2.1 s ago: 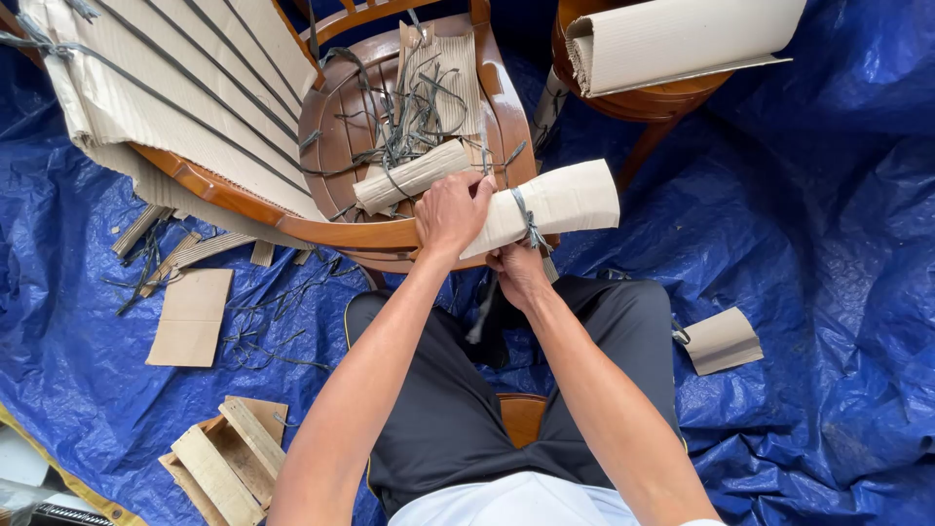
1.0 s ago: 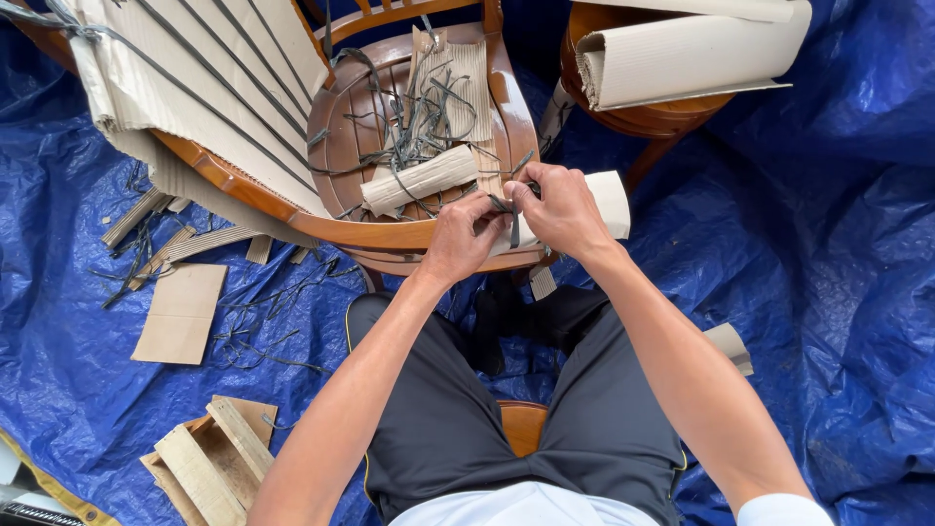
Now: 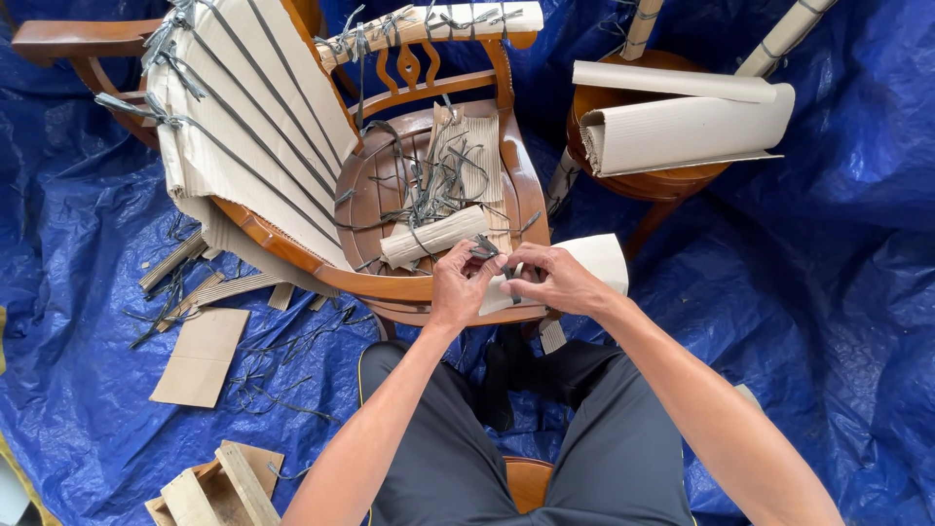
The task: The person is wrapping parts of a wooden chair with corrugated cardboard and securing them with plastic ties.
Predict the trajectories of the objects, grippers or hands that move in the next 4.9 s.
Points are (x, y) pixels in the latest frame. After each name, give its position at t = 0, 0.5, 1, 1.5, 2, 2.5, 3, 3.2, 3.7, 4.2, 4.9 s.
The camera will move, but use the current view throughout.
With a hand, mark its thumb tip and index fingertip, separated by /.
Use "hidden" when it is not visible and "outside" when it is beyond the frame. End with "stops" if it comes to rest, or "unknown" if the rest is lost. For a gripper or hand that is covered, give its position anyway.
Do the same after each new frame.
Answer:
dark grey plastic tie: (497, 260) (516, 257) (514, 266) (517, 294) (512, 279) (516, 287) (512, 284) (514, 281) (512, 272) (512, 272) (522, 281)
left hand: (505, 258)/(500, 257) (502, 266)/(496, 259) (514, 282)/(502, 262) (506, 282)/(510, 266) (517, 293)/(504, 299) (516, 323)/(509, 327) (517, 318)/(508, 323) (516, 326)/(510, 330) (515, 326)/(509, 328) (511, 324)/(507, 325) (515, 272)/(508, 276)
right hand: (503, 287)/(503, 272) (515, 253)/(517, 272) (518, 276)/(515, 289) (535, 292)/(520, 279) (524, 271)/(519, 262) (505, 266)/(511, 258) (523, 277)/(517, 270) (530, 266)/(529, 270) (518, 276)/(520, 267) (515, 279)/(517, 277) (522, 291)/(516, 288)

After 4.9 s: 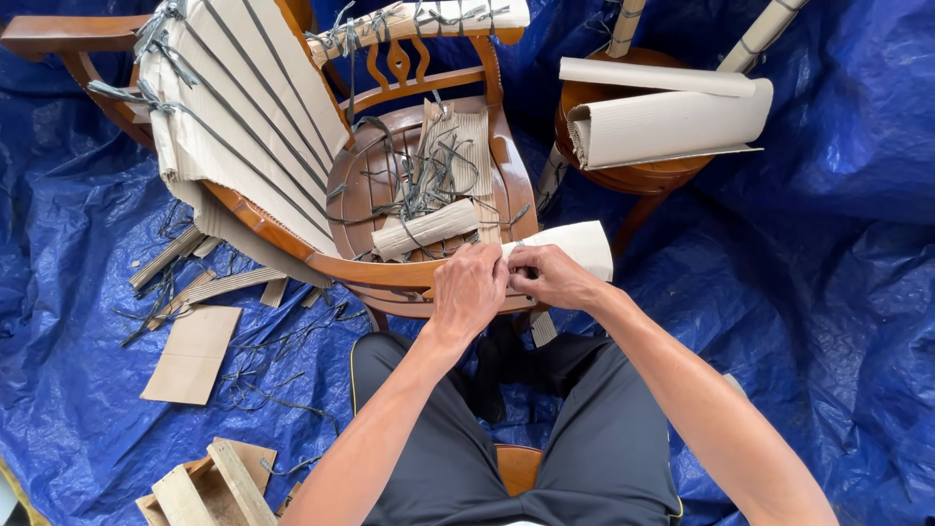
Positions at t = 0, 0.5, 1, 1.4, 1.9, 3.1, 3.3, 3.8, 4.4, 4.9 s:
dark grey plastic tie: (510, 269) (498, 261) (495, 289) (502, 290) (505, 290) (508, 279) (511, 282) (518, 292) (508, 277) (508, 277)
left hand: (503, 259)/(496, 264) (504, 295)/(494, 293) (502, 295)/(495, 274) (500, 287)/(494, 270) (495, 284)/(485, 260) (498, 283)/(492, 280) (499, 282)/(492, 279) (509, 287)/(501, 276) (484, 253)/(475, 253) (493, 254)/(482, 258)
right hand: (510, 279)/(504, 276) (499, 272)/(501, 278) (500, 274)/(498, 281) (504, 282)/(500, 284) (506, 284)/(504, 273) (527, 298)/(525, 290) (532, 306)/(532, 300) (535, 318)/(537, 301) (515, 236)/(523, 240) (501, 236)/(513, 252)

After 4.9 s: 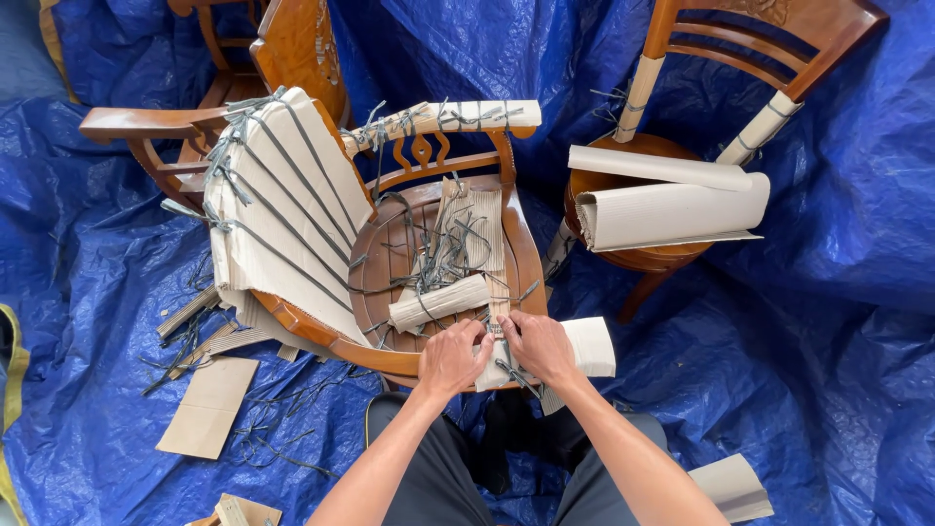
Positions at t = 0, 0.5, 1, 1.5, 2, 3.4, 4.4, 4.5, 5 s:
dark grey plastic tie: hidden hidden hidden hidden hidden (417, 289) (523, 317) (538, 340) (524, 420)
left hand: (491, 335)/(480, 337) (491, 336)/(479, 341) (492, 336)/(480, 342) (492, 336)/(480, 343) (491, 336)/(478, 343) (426, 306)/(416, 303) (518, 312)/(532, 288) (529, 321)/(543, 294) (556, 384)/(548, 324)
right hand: (500, 317)/(511, 330) (500, 317)/(510, 332) (501, 319)/(511, 332) (502, 317)/(513, 333) (501, 318)/(511, 333) (520, 295)/(528, 315) (527, 321)/(517, 330) (559, 327)/(544, 335) (544, 432)/(531, 431)

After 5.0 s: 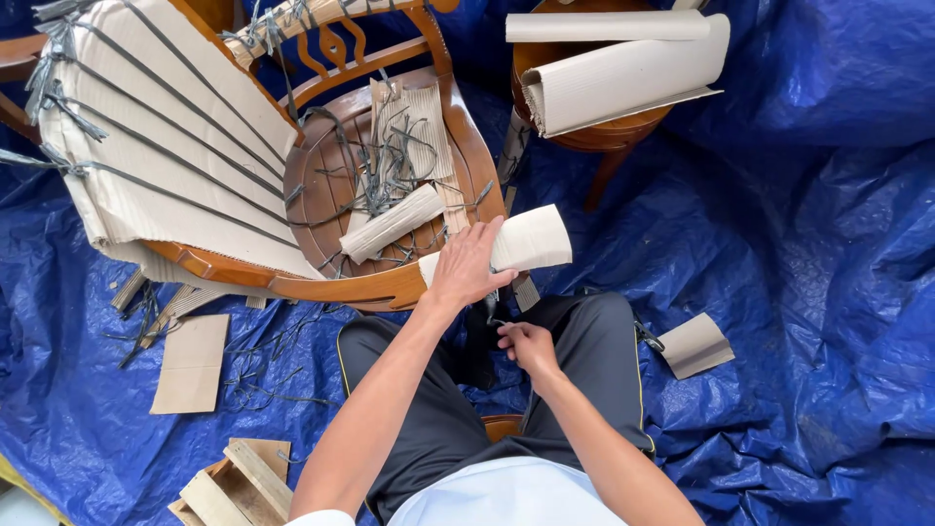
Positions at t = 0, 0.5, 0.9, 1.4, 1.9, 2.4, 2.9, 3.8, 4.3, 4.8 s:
dark grey plastic tie: (495, 319) (508, 319) (493, 313) (500, 304) (497, 191) (509, 197) (518, 222) (515, 215) (515, 216) (556, 207)
left hand: (515, 274)/(499, 216) (505, 273)/(494, 228) (522, 272)/(499, 225) (513, 213)/(510, 216) (511, 209)/(507, 203) (514, 202)/(508, 202) (515, 210)/(512, 209) stops
right hand: (516, 325)/(503, 327) (527, 263)/(518, 261) (520, 263)/(519, 270) (519, 264)/(526, 273) (525, 269)/(522, 278) (541, 253)/(539, 263) (517, 198)/(524, 206) (521, 197)/(524, 205) (523, 231)/(527, 232) (543, 227)/(551, 229)

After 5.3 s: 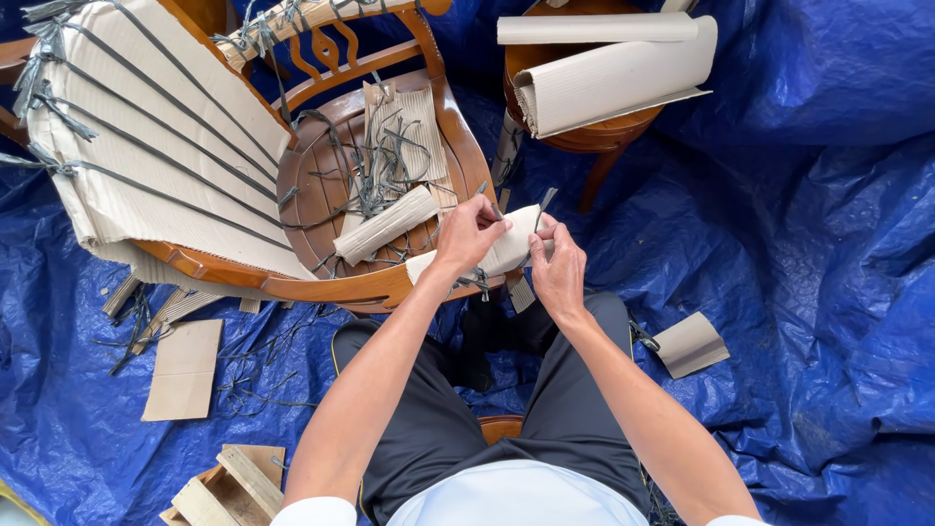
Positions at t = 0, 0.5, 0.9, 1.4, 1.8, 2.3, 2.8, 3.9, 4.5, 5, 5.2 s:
dark grey plastic tie: (541, 213) (520, 212) (518, 234) (505, 240) (523, 242) (509, 233) (508, 237) (500, 233) (497, 231) (507, 229) (510, 234)
left hand: (512, 223)/(498, 224) (520, 234)/(511, 232) (522, 216)/(517, 214) (505, 222)/(504, 222) (523, 208)/(512, 232) (497, 205)/(486, 214) (495, 203)/(488, 210) (490, 206)/(486, 209) (501, 227)/(494, 226) (499, 226)/(498, 216) (503, 232)/(497, 230)
right hand: (534, 234)/(541, 236) (523, 222)/(523, 220) (511, 226)/(509, 231) (518, 232)/(513, 222) (523, 233)/(523, 223) (517, 253)/(522, 248) (517, 242)/(526, 238) (513, 241)/(510, 235) (504, 220)/(504, 221) (507, 226)/(508, 236) (509, 227)/(507, 229)

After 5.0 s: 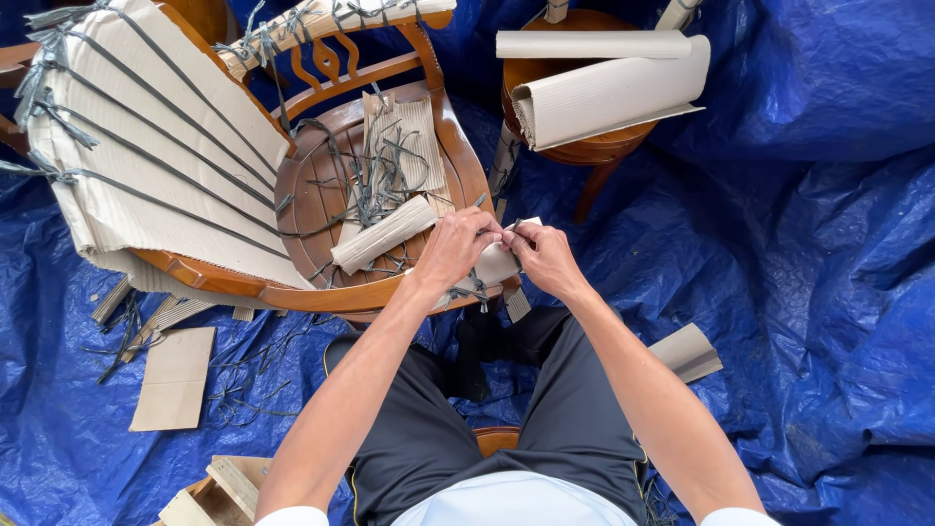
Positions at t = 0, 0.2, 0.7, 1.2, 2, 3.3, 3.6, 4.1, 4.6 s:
dark grey plastic tie: (508, 237) (511, 241) (501, 252) (504, 247) (512, 249) (509, 247) (482, 263) stops
left hand: (499, 234)/(497, 225) (502, 240)/(496, 238) (501, 244)/(509, 228) (506, 240)/(501, 223) (505, 236)/(515, 235) (503, 230)/(502, 230) (499, 227)/(504, 226) (406, 214)/(415, 202) (412, 223)/(420, 213)
right hand: (506, 234)/(506, 244) (508, 235)/(506, 237) (505, 246)/(503, 244) (510, 241)/(511, 229) (512, 238)/(519, 233) (517, 257)/(523, 255) (510, 225)/(516, 215) (489, 214)/(493, 224) (489, 210)/(491, 222)

